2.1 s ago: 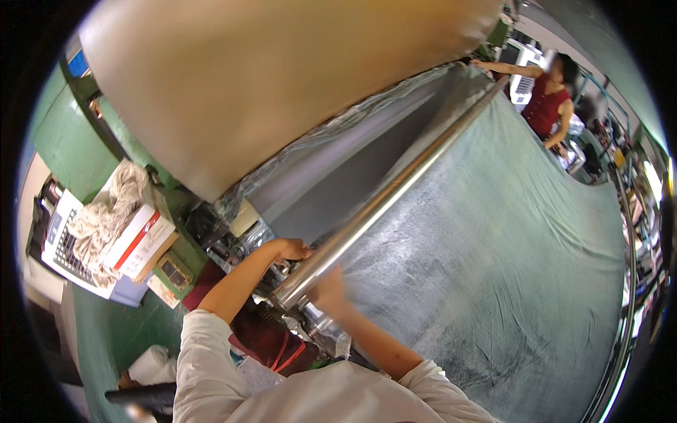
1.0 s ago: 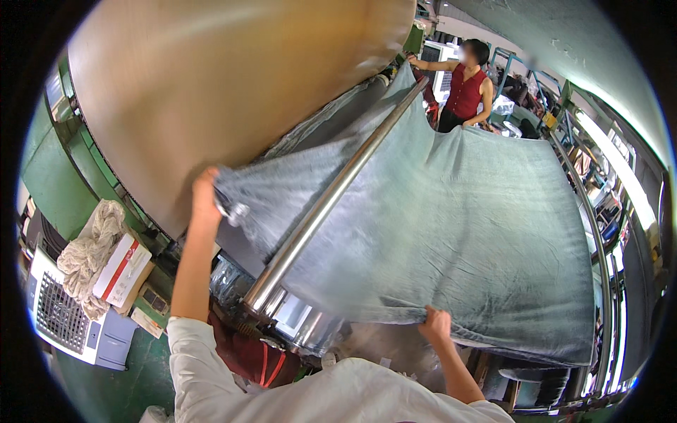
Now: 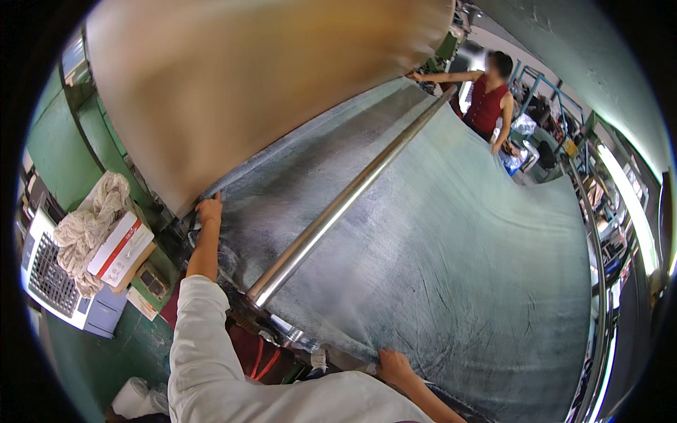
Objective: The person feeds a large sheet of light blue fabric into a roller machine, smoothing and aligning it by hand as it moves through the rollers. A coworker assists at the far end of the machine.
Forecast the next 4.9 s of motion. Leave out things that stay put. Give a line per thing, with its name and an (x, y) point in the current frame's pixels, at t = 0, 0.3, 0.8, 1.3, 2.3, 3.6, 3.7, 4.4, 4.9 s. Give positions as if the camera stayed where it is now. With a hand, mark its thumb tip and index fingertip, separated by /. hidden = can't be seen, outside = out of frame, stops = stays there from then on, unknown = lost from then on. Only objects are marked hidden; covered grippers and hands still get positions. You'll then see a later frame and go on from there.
large light blue fabric sheet: (418, 233) (412, 211) (393, 191) (370, 166) (361, 161) (360, 157) (358, 162) (368, 167) (367, 167)
left hand: (209, 205)/(216, 187) (229, 208)/(229, 195) (235, 225)/(231, 205) (232, 230)/(235, 209) (219, 227)/(225, 207) (235, 213)/(224, 203) (238, 209)/(225, 205) (240, 212)/(225, 207) (240, 215)/(225, 208)
right hand: (378, 363)/(380, 356) (374, 256)/(374, 260) (304, 143)/(307, 146) (321, 146)/(328, 144) (319, 130)/(326, 129) (311, 138)/(321, 130) stops

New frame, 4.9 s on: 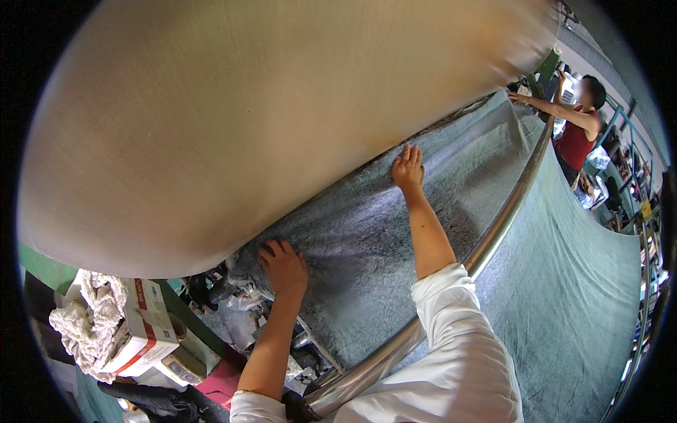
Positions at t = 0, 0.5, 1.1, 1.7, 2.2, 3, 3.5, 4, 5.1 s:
large light blue fabric sheet: (471, 217) (468, 216) (468, 217) (470, 221) (468, 219) (475, 222) (481, 237) (481, 249) (478, 250)
left hand: (298, 254)/(278, 243) (298, 255)/(278, 243) (295, 257)/(274, 240) (290, 266)/(270, 252) (289, 285)/(294, 280) (262, 272)/(272, 271) (281, 271)/(287, 266) (259, 271)/(267, 266) (267, 270)/(274, 264)
right hand: (399, 158)/(409, 145) (398, 156)/(409, 145) (395, 156)/(408, 145) (424, 199)/(441, 196) (424, 210)/(441, 206) (427, 212)/(443, 206) (423, 204)/(439, 195) (426, 223)/(446, 214) (409, 218)/(428, 208)

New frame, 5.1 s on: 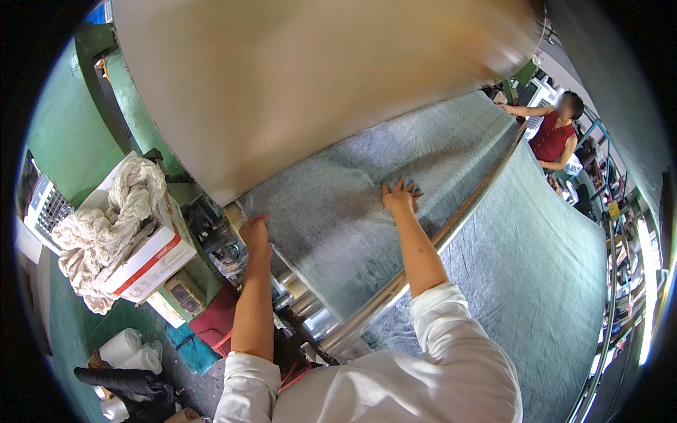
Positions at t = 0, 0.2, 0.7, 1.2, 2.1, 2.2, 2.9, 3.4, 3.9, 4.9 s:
left hand: (261, 220)/(267, 215) (257, 219)/(263, 217) (282, 224)/(287, 219) (260, 214)/(263, 212) (273, 213)/(274, 212) (270, 212)/(271, 212) (276, 220)/(281, 215) (265, 213)/(269, 212) (290, 224)/(295, 220) (281, 225)/(287, 225)
right hand: (384, 186)/(401, 180) (381, 189)/(398, 181) (377, 193)/(395, 184) (369, 202)/(386, 189) (360, 204)/(382, 192) (359, 205)/(381, 193) unknown

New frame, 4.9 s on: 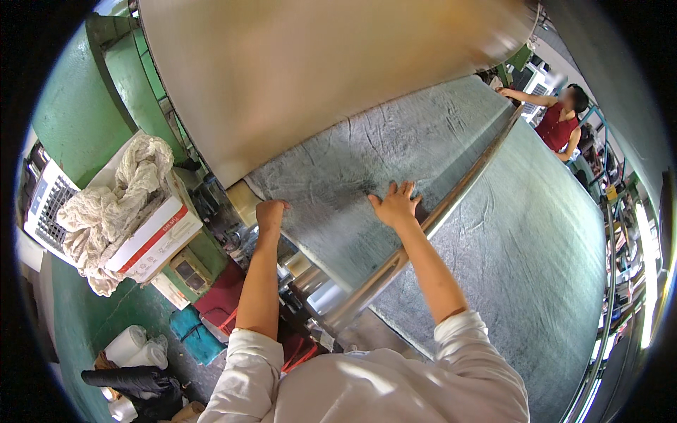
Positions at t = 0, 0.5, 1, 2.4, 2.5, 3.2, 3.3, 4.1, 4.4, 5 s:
large light blue fabric sheet: (439, 190) (436, 198) (463, 242) (489, 311) (487, 312) (488, 292) (493, 290) (489, 288) (486, 278) (490, 278)
left hand: (282, 205)/(288, 206) (265, 196)/(267, 197) (283, 203)/(286, 197) (310, 206)/(312, 198) (310, 206)/(306, 203) (341, 257)/(350, 253) (335, 253)/(343, 252) (344, 239)/(352, 236) (334, 245)/(342, 242) (348, 243)/(360, 239)
right hand: (375, 198)/(398, 185) (346, 232)/(365, 212) (380, 353)/(376, 345) (455, 378)/(456, 375) (455, 379)/(453, 375) outside outside (370, 419)/(373, 420) stops

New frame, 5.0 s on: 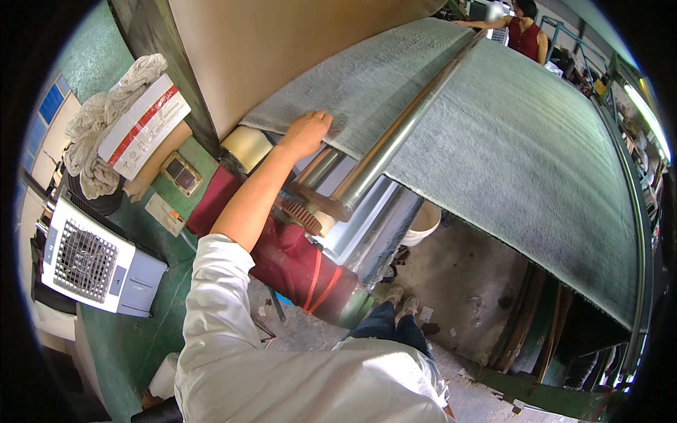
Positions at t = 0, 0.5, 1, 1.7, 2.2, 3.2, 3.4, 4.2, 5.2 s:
large light blue fabric sheet: (460, 116) (456, 118) (454, 117) (476, 126) (489, 138) (474, 133) (473, 132) (467, 122) (465, 122)
left hand: (312, 132)/(321, 126) (301, 138)/(309, 135) (304, 142)/(312, 140) (317, 134)/(324, 129) (292, 140)/(297, 139) (291, 136)/(293, 132) (304, 132)/(309, 126) (305, 135)/(313, 133) (296, 136)/(301, 134)
right hand: (427, 366)/(431, 367) (428, 367)/(432, 368) (429, 369)/(433, 370) (543, 258)/(557, 239) (504, 268)/(505, 265) (473, 245)/(475, 238) (465, 239)/(467, 233) (445, 216)/(447, 206) (471, 233)/(474, 228)

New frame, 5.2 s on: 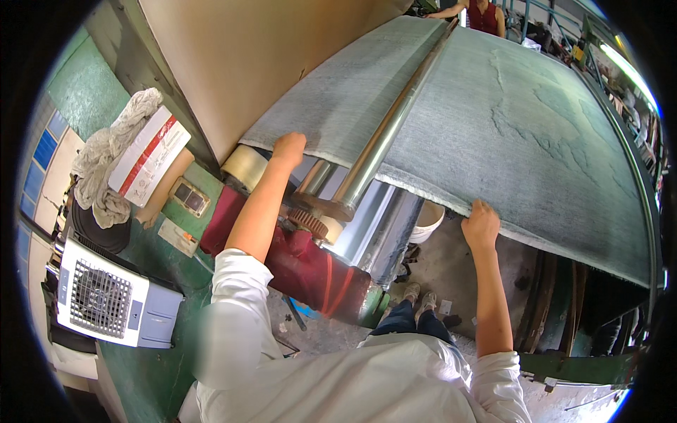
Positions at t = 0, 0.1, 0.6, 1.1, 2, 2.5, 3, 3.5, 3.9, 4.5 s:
large light blue fabric sheet: (450, 111) (448, 108) (445, 108) (448, 108) (447, 126) (454, 125) (459, 139) (464, 133) (464, 133) (452, 124)
left hand: (293, 150)/(297, 147) (291, 148)/(294, 146) (304, 149)/(312, 146) (290, 149)/(295, 145) (285, 145)/(290, 142) (296, 148)/(304, 144) (288, 145)/(295, 139) (291, 147)/(298, 144) (283, 143)/(290, 138) (285, 146)/(289, 143)
right hand: (473, 217)/(475, 212) (467, 214)/(470, 210) (460, 207)/(460, 200) (507, 226)/(507, 223) (465, 211)/(468, 206) (536, 216)/(537, 208) (507, 230)/(510, 226) (490, 221)/(494, 216) (474, 217)/(478, 212) (453, 205)/(455, 199)

